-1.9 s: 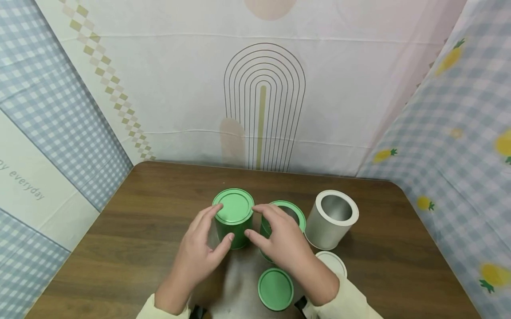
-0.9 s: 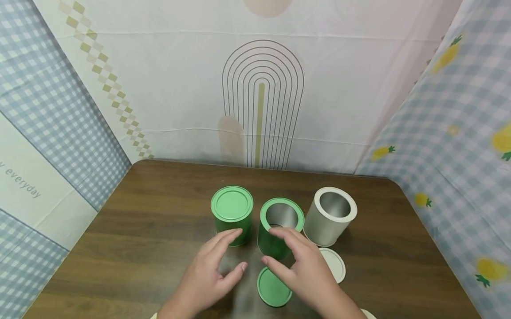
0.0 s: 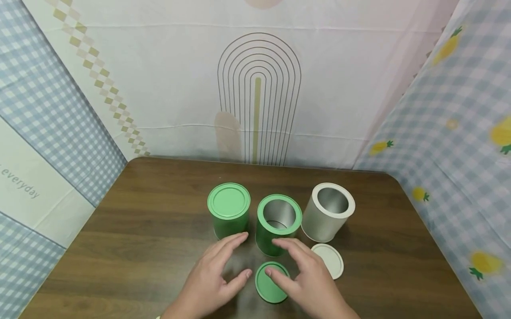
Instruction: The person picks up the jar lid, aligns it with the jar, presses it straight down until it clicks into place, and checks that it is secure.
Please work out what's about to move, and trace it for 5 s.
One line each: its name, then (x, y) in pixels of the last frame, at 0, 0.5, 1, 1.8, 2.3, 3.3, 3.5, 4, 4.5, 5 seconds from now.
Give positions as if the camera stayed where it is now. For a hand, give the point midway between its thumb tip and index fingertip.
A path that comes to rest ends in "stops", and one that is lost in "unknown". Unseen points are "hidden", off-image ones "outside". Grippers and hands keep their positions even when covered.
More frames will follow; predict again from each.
left hand: (251, 252) (254, 254) (256, 256) (261, 259) (260, 262) (264, 266) stops
right hand: (270, 256) (271, 260) (273, 262) (278, 267) (279, 269) (282, 276) stops

